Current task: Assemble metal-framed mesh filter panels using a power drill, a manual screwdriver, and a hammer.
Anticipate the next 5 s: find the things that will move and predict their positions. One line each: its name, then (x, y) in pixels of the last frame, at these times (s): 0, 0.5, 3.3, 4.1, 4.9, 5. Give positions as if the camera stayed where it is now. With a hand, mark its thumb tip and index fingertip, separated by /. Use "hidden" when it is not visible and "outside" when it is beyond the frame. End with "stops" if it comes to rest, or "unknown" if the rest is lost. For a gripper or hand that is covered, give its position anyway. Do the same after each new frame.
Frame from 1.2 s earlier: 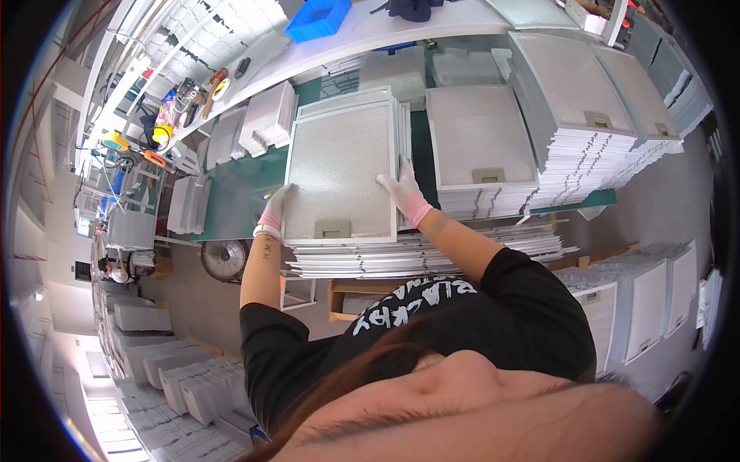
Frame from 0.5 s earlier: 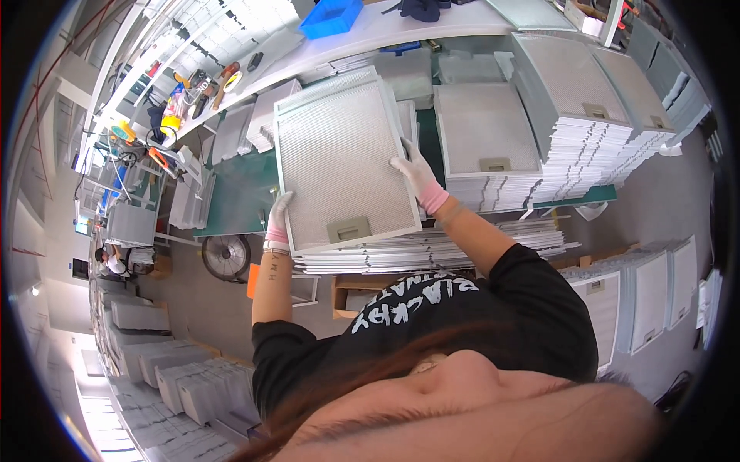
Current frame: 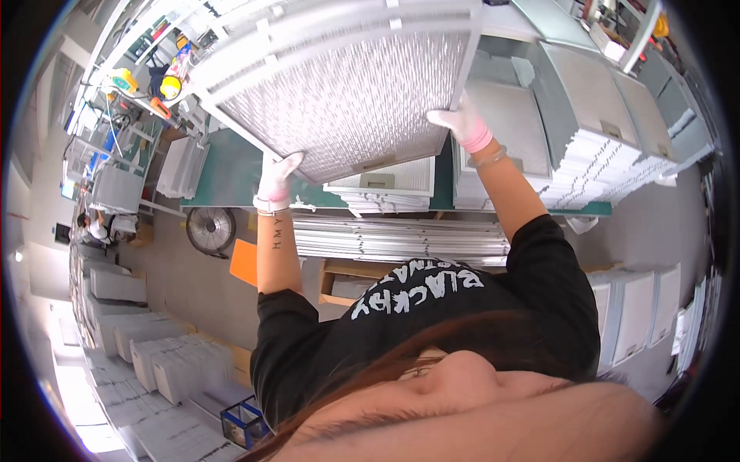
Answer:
stack of metal-framed mesh filter panels: (347, 92) (363, 112) (371, 135) (466, 92) (514, 113) (511, 113)
left hand: (298, 156)/(291, 131) (314, 170)/(300, 141) (329, 175)/(315, 147) (410, 146)/(407, 135) (455, 133)/(457, 139) (457, 133)/(458, 139)
right hand: (424, 117)/(436, 64) (433, 138)/(425, 93) (446, 133)/(439, 107) (529, 131)/(524, 114) (556, 168)/(553, 163) (562, 176)/(555, 173)

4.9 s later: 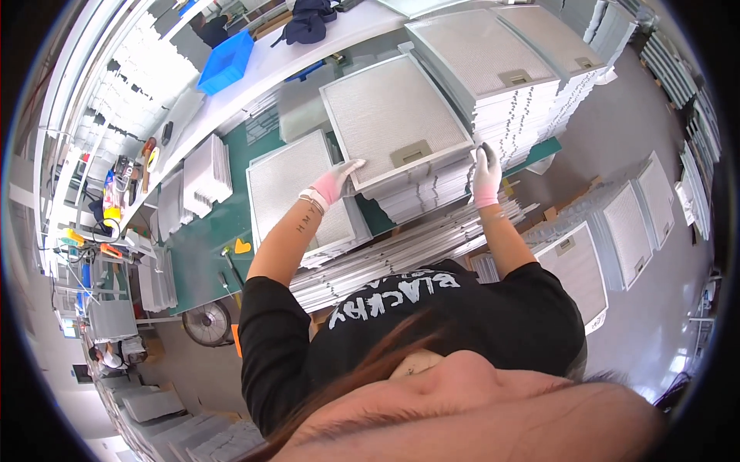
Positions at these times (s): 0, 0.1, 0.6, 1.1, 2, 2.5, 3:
stack of metal-framed mesh filter panels: (395, 121) (393, 121) (398, 125) (398, 123) (381, 127) stops
stack of metal-framed mesh filter panels: (295, 194) (295, 194) (295, 194) (295, 194) (299, 207) (257, 187) (289, 201)
left hand: (358, 161)/(365, 163) (359, 161)/(365, 164) (356, 164)/(361, 164) (360, 167)/(370, 163) (267, 232)/(270, 229) (235, 241)/(226, 231) (259, 258)/(233, 232)
right hand: (473, 143)/(471, 137) (485, 146)/(479, 144) (480, 152)/(470, 152) (474, 155)/(469, 150) (332, 213)/(340, 198) (321, 207)/(320, 159) (328, 206)/(325, 164)

